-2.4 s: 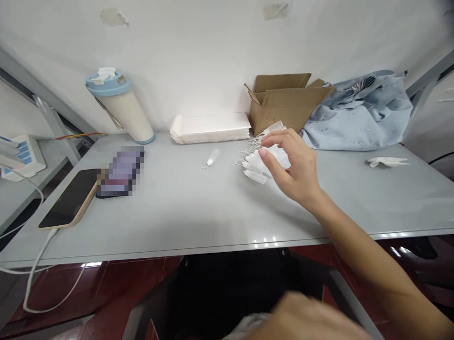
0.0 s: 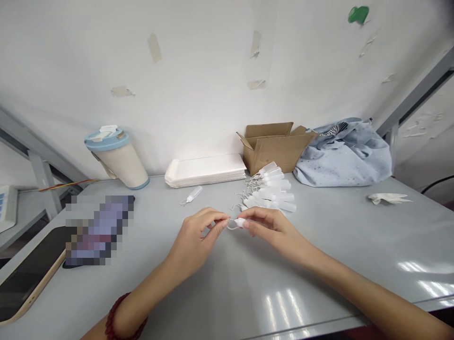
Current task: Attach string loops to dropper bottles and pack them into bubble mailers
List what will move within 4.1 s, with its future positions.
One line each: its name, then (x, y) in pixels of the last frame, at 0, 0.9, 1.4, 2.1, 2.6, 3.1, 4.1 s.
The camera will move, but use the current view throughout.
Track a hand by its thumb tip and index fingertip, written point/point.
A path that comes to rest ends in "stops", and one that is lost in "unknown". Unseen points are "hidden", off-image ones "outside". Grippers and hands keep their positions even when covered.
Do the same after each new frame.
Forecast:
small translucent dropper bottle: (245, 223) (245, 224) (247, 228) (246, 227) (242, 226) (242, 226) (195, 196)
left hand: (224, 221)/(231, 226) (226, 222)/(232, 227) (228, 230)/(235, 238) (227, 227)/(229, 239) (227, 228)/(230, 235) (227, 227)/(231, 234) (179, 200)/(180, 206)
right hand: (242, 222)/(236, 226) (242, 221)/(235, 226) (242, 228)/(235, 231) (241, 229)/(232, 229) (244, 230)/(232, 224) (247, 226)/(234, 225) (256, 219)/(250, 215)

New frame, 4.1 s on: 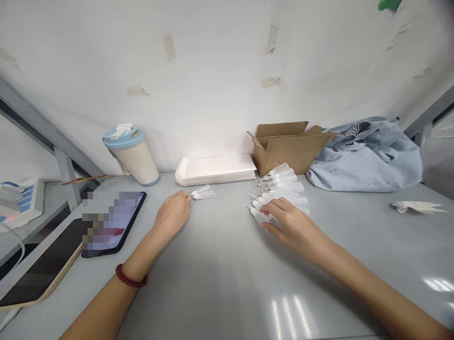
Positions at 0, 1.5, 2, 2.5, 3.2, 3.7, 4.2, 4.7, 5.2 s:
small translucent dropper bottle: (260, 214) (248, 219) (248, 218) (247, 218) (248, 217) (247, 217) (246, 218) (245, 230) (243, 232)
left hand: (188, 198)/(189, 204) (233, 223)/(234, 231) (230, 214)/(228, 226) (229, 214)/(228, 226) (230, 213)/(227, 226) (230, 214)/(227, 226) (231, 215)/(229, 226) (232, 219)/(229, 232) (232, 222)/(233, 232)
right hand: (266, 222)/(259, 217) (256, 215)/(251, 217) (256, 217)/(248, 219) (255, 218)/(247, 218) (256, 216)/(247, 218) (256, 216)/(248, 219) (254, 219)/(247, 221) (246, 235)/(251, 249) (247, 239)/(246, 246)

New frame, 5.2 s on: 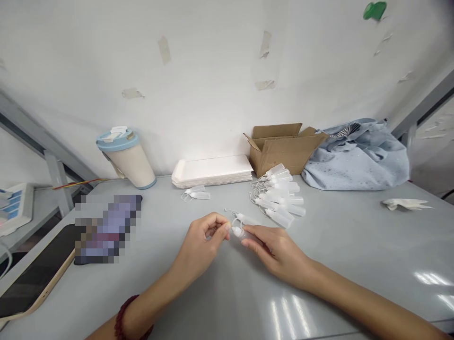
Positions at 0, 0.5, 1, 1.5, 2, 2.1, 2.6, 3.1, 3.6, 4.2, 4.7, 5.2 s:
small translucent dropper bottle: (241, 233) (245, 220) (217, 211) (205, 202) (205, 199) (205, 199) stops
small translucent dropper bottle: (248, 222) (252, 222) (247, 222) (246, 222) (247, 220) (246, 218) (250, 211) (251, 212) (252, 211) (252, 214) stops
left hand: (231, 224)/(232, 234) (227, 214)/(231, 230) (202, 205)/(200, 217) (202, 207)/(203, 201) (196, 201)/(199, 201) (201, 203)/(204, 202) (220, 215)/(224, 205) (228, 224)/(228, 226) (227, 221)/(228, 223) (225, 222)/(231, 223) (224, 219)/(232, 217) (225, 220)/(233, 220)
right hand: (245, 240)/(245, 247) (252, 226)/(248, 216) (250, 232)/(244, 217) (251, 229)/(245, 221) (251, 225)/(244, 221) (250, 223)/(244, 219) (256, 217)/(248, 210) (258, 216)/(249, 208) (262, 216)/(251, 206) (261, 220)/(251, 209) stops

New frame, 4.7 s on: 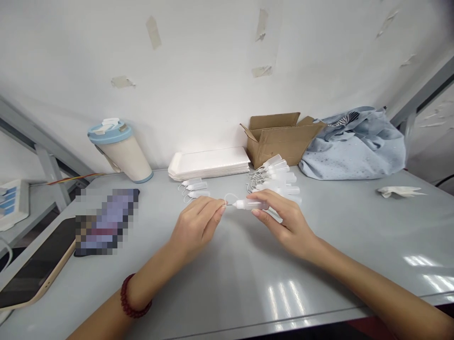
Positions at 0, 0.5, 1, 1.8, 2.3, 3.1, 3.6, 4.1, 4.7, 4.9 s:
small translucent dropper bottle: (249, 204) (248, 204) (248, 206) (249, 207) (249, 207) (247, 208) (246, 211) (247, 208) (245, 210) (244, 213)
left hand: (220, 209)/(228, 207) (221, 210)/(229, 210) (222, 210)/(229, 213) (224, 213)/(231, 217) (222, 213)/(231, 218) (221, 213)/(229, 216) (223, 216)/(226, 229) (226, 209)/(227, 229) (225, 209)/(225, 224) (226, 212)/(225, 229)
right hand: (255, 209)/(247, 200) (255, 209)/(246, 200) (255, 210)/(246, 203) (261, 210)/(246, 203) (261, 210)/(246, 204) (260, 211)/(246, 204) (262, 213)/(243, 209) (267, 208)/(245, 206) (256, 212)/(246, 207) (258, 214)/(245, 209)

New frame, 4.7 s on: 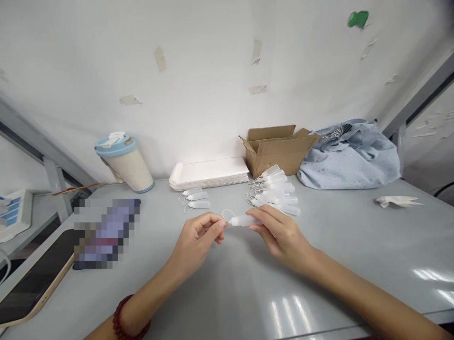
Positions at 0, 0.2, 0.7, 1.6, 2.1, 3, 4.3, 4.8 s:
small translucent dropper bottle: (244, 221) (243, 224) (242, 219) (240, 221) (220, 218) (200, 207) stops
small translucent dropper bottle: hidden hidden hidden hidden hidden (262, 204) (245, 215) (244, 218)
left hand: (224, 221)/(224, 235) (225, 223)/(224, 240) (223, 223)/(225, 236) (224, 221)/(226, 235) (208, 219)/(202, 234) (185, 210)/(185, 206) (226, 228)/(227, 235) (224, 223)/(224, 234)
right hand: (255, 223)/(245, 218) (257, 225)/(244, 220) (253, 220)/(245, 215) (252, 226)/(242, 217) (256, 216)/(247, 212) (265, 209)/(260, 204) (250, 212)/(246, 220) (248, 214)/(242, 220)

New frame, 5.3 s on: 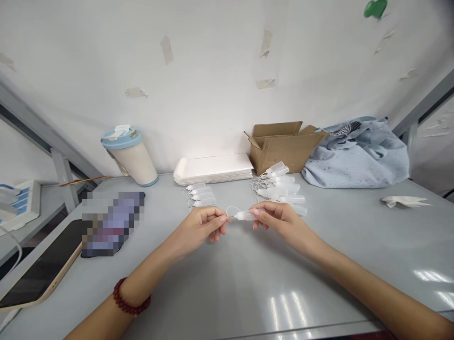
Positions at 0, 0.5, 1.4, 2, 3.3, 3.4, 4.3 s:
small translucent dropper bottle: (247, 216) (246, 216) (245, 222) (245, 223) (244, 222) (243, 220) (206, 205)
left hand: (228, 216)/(227, 229) (229, 216)/(227, 228) (232, 225)/(229, 237) (231, 226)/(228, 240) (231, 225)/(230, 240) (227, 221)/(226, 234) (208, 208)/(212, 202)
right hand: (252, 210)/(248, 219) (253, 210)/(247, 219) (249, 216)/(247, 226) (249, 220)/(244, 226) (250, 221)/(244, 223) (252, 219)/(245, 215) (276, 200)/(262, 197)

